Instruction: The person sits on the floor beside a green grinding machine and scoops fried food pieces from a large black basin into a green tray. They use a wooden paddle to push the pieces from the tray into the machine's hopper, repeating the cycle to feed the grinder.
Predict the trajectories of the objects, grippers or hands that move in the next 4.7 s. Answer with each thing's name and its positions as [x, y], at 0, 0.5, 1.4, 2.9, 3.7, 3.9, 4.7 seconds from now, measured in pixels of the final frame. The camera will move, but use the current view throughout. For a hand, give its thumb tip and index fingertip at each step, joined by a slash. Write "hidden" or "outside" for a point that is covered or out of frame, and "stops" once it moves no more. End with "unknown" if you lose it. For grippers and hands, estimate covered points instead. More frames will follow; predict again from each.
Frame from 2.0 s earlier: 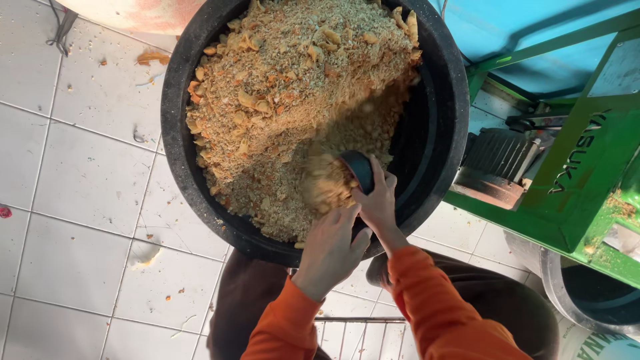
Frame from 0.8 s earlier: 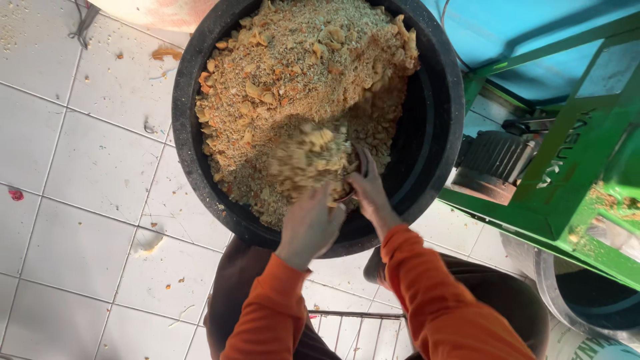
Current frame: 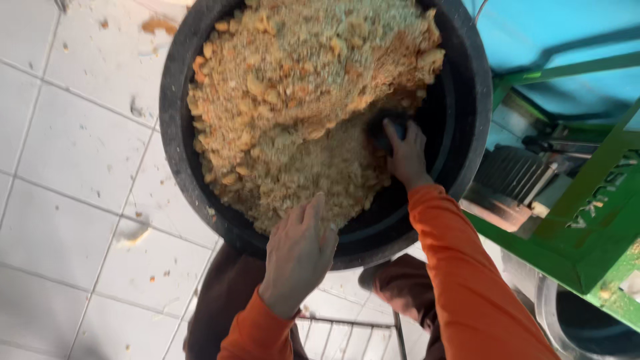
small black bowl: [388, 133] [373, 160] [366, 112] [387, 143] [396, 189] [394, 199] [397, 233]
left hand: [330, 229]/[318, 194] [331, 227]/[324, 197] [319, 207]/[301, 175] [339, 226]/[327, 190] [347, 203]/[329, 170] [382, 214]/[356, 159] [395, 239]/[391, 167]
right hand: [389, 145]/[383, 107] [363, 168]/[372, 139] [361, 137]/[342, 110] [385, 153]/[382, 122] [409, 178]/[413, 151] [420, 188]/[405, 158] [437, 224]/[412, 186]

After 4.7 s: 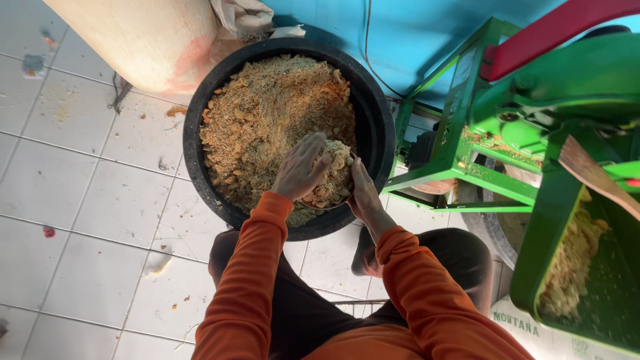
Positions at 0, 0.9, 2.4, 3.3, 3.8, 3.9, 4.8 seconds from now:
small black bowl: [343, 180] [398, 170] [526, 191] [543, 191] [582, 209] [579, 208] [584, 211]
left hand: [327, 159]/[322, 133] [474, 277]/[500, 248] outside/[605, 197] [601, 225]/[579, 192] [552, 208]/[586, 187] [547, 209]/[573, 197] [566, 210]/[567, 208]
right hand: [358, 159]/[345, 151] [569, 241]/[481, 210] [629, 314]/outside [637, 307]/outside outside outside outside

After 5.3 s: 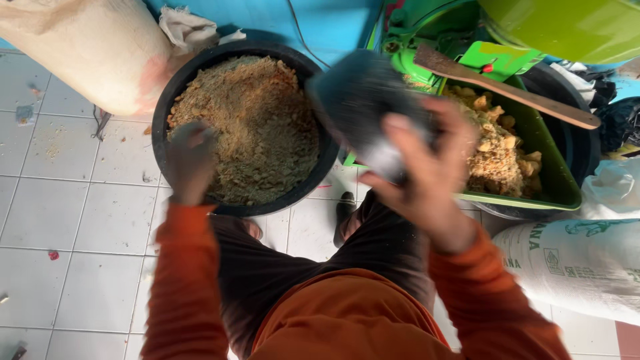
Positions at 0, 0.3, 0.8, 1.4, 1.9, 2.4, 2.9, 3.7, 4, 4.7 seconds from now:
small black bowl: [368, 112] [276, 142] [314, 127] stops
wooden paddle: [505, 90] [505, 90] [505, 90] [505, 90] [505, 90] [505, 90] [505, 90] [503, 87] [509, 81] outside
left hand: [209, 135]/[205, 131] [96, 248]/[89, 250] [162, 211]/[154, 207] [471, 145]/[478, 128] [481, 163]/[487, 154] [475, 155]/[490, 146] [472, 154]/[469, 151] [498, 162]/[497, 162] [513, 137]/[503, 137] [458, 115]/[450, 112]
right hand: [355, 181]/[391, 124] [301, 171]/[303, 134] [538, 138]/[539, 132] [574, 149]/[578, 150] [530, 179]/[528, 165] [540, 174]/[545, 165] [580, 104]/[612, 87] [586, 120]/[592, 111] [595, 107]/[595, 99] outside

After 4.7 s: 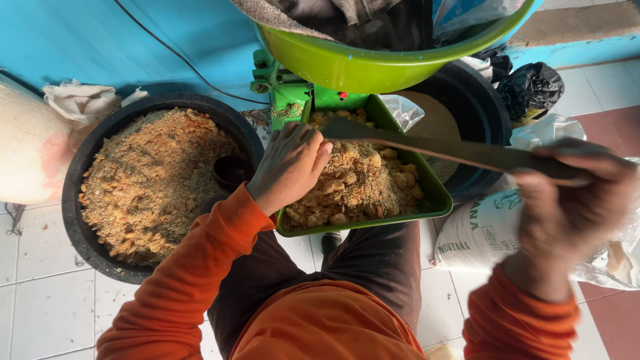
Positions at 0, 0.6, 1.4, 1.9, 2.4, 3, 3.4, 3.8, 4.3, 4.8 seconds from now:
wooden paddle: [450, 150] [406, 145] [393, 151] [407, 153] [383, 152] [413, 164] [407, 162] [405, 166] [437, 181] [388, 157]
left hand: [325, 149]/[316, 148] [331, 151]/[319, 157] [317, 130]/[315, 131] [321, 111]/[319, 108] [325, 114]/[326, 111] [331, 115]/[337, 117] [326, 110]/[328, 117] [328, 110]/[334, 113] [334, 113]/[337, 116] [330, 178]/[325, 158]
right hand: [506, 173]/[550, 172] [426, 164]/[461, 153] [421, 172]/[449, 173] [435, 168]/[465, 170] [404, 184]/[425, 183] [439, 188]/[468, 190] [432, 195]/[459, 198] [421, 192]/[442, 195] [481, 223]/[508, 226] [406, 191]/[421, 191]

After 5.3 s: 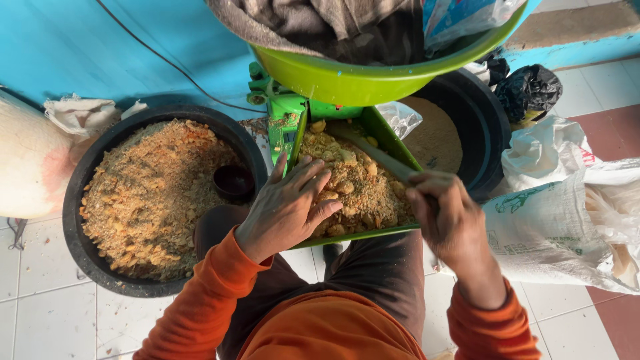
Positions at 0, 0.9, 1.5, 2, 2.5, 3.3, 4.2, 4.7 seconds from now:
wooden paddle: [385, 160] [426, 163] [401, 170] [396, 163] [419, 170] [438, 170] [397, 165] [402, 167]
left hand: [336, 206]/[324, 173] [356, 219]/[346, 187] [298, 139]/[299, 147] [312, 132]/[315, 125] [317, 130]/[318, 139] [358, 177]/[356, 146] [334, 170]/[329, 156] [318, 137]/[316, 142]
right hand: [413, 197]/[430, 193] [467, 185]/[486, 179] [421, 203]/[438, 202] [424, 190]/[439, 188] [458, 198]/[476, 196] [503, 200]/[514, 198] [427, 200]/[441, 200] [429, 198]/[443, 197]

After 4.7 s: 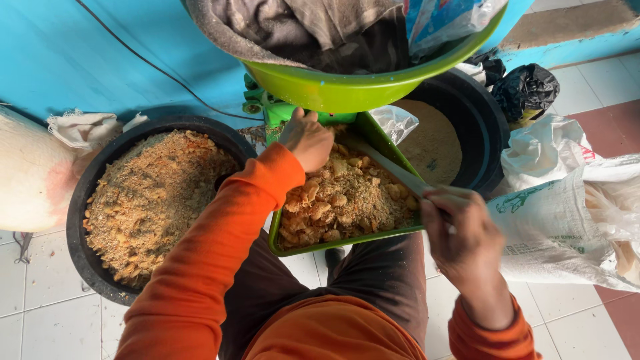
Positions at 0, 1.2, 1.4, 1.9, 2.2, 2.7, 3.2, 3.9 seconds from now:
wooden paddle: [398, 171] [378, 165] [413, 173] [376, 164] [410, 170] [389, 177] [413, 184] [382, 168]
left hand: [316, 144]/[314, 148] [315, 181]/[310, 165] [322, 195]/[318, 176] [323, 209]/[318, 182] [323, 209]/[320, 182] [320, 207]/[316, 181] [323, 149]/[328, 148] [298, 169]/[297, 168]
right hand: [426, 202]/[440, 200] [401, 195]/[410, 191] [453, 197]/[467, 194] [390, 197]/[398, 193] [463, 202]/[476, 197] [419, 214]/[437, 211] [442, 225]/[460, 219] [422, 194]/[432, 193]

